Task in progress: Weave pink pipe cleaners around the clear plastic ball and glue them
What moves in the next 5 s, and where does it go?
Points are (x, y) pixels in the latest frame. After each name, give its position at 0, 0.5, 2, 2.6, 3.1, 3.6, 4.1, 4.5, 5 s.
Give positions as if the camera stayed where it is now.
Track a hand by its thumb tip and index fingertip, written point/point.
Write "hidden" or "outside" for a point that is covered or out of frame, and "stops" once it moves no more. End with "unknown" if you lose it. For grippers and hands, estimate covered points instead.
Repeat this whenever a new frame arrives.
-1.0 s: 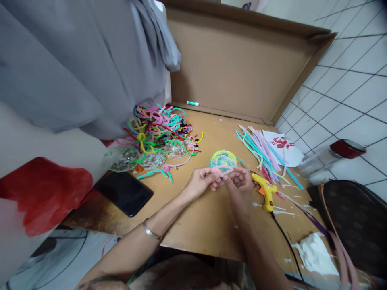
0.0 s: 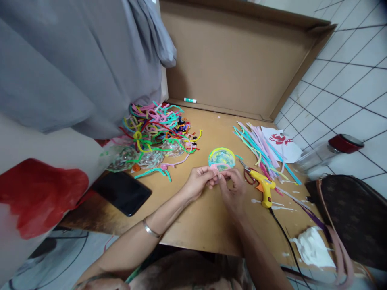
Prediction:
left hand: (220, 172)/(217, 178) (221, 171)/(218, 178) (220, 171)/(222, 184) (224, 174)/(222, 174) (221, 172)/(220, 176) (220, 170)/(222, 167) (218, 168)/(216, 176) stops
right hand: (221, 175)/(218, 179) (222, 174)/(220, 178) (221, 172)/(219, 174) (220, 174)/(221, 177) (220, 175)/(222, 180) (221, 173)/(225, 180) (218, 175)/(222, 182) (220, 174)/(223, 180) (218, 175)/(219, 181)

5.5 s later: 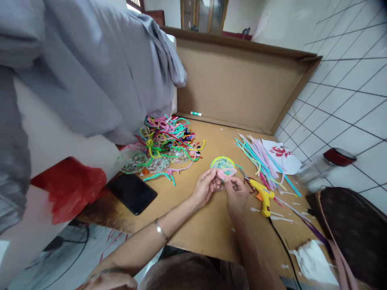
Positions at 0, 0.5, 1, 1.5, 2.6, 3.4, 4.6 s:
small pink looped pipe cleaner piece: (223, 176) (218, 180) (220, 178) (215, 177) hidden (221, 178) (212, 175)
long pink pipe cleaner: hidden hidden hidden hidden hidden (227, 131) (217, 223)
left hand: (218, 170)/(220, 177) (219, 173)/(216, 182) (219, 173)/(218, 179) (217, 172)/(216, 180) (226, 178)/(222, 183) (221, 175)/(221, 180) (213, 166)/(209, 174)
right hand: (225, 177)/(224, 182) (218, 180)/(219, 185) (220, 180)/(220, 184) (216, 180)/(219, 189) (191, 122)/(192, 124) (257, 114)/(265, 112) (237, 206)/(241, 205)

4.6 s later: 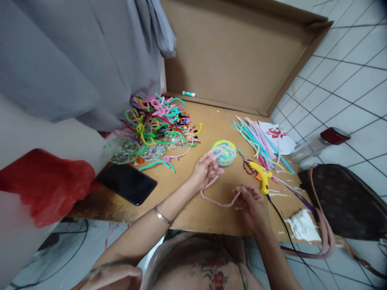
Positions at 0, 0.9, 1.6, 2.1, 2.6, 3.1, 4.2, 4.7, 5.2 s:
small pink looped pipe cleaner piece: (215, 160) (224, 168) (225, 168) (225, 168) (222, 163) (219, 160) (222, 163) stops
long pink pipe cleaner: (221, 205) (214, 178) (202, 168) (202, 168) (195, 172) (189, 172) (229, 171) (234, 171) (232, 174)
yellow hot glue gun: (262, 174) (262, 174) (263, 172) (261, 182) (259, 177) stops
red-handled scissors: (246, 163) (246, 163) (246, 163) (246, 163) (248, 161) (254, 155) (243, 184) (249, 185) (246, 184)
left hand: (215, 150)/(212, 159) (228, 165)/(225, 171) (230, 169)/(227, 174) (230, 167)/(224, 173) (225, 163)/(224, 165) (221, 161)/(222, 162) (227, 163)/(227, 166) (225, 162)/(227, 164) (229, 163)/(229, 165)
right hand: (241, 188)/(244, 186) (233, 175)/(234, 176) (261, 181)/(264, 177) (261, 194)/(262, 186) (257, 164)/(254, 164) (254, 159)/(252, 154) (237, 185)/(239, 185) (243, 183)/(245, 183) (239, 183)/(241, 180)

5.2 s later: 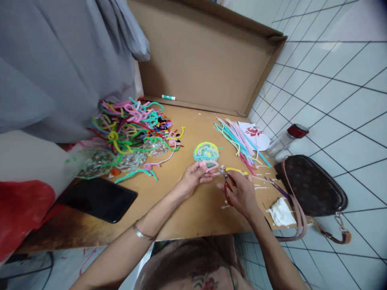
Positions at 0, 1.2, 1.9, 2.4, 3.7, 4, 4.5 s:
small pink looped pipe cleaner piece: (206, 165) (200, 161) (201, 158) (200, 160) (201, 158) (203, 160) (203, 163)
long pink pipe cleaner: (215, 174) hidden hidden hidden (208, 193) stops
yellow hot glue gun: (238, 172) (238, 172) (245, 169) (237, 163) stops
red-handled scissors: (228, 182) (224, 158) stops
left hand: (211, 164)/(212, 166) (205, 159)/(204, 161) (204, 160)/(204, 161) (204, 161)/(204, 162) (203, 158)/(200, 161) (205, 160)/(201, 165) (207, 161)/(201, 169)
right hand: (222, 182)/(224, 178) (229, 155)/(228, 161) (243, 177)/(243, 174) (236, 170)/(240, 166) (208, 163)/(207, 166) (205, 165)/(206, 166) (205, 166)/(205, 170)

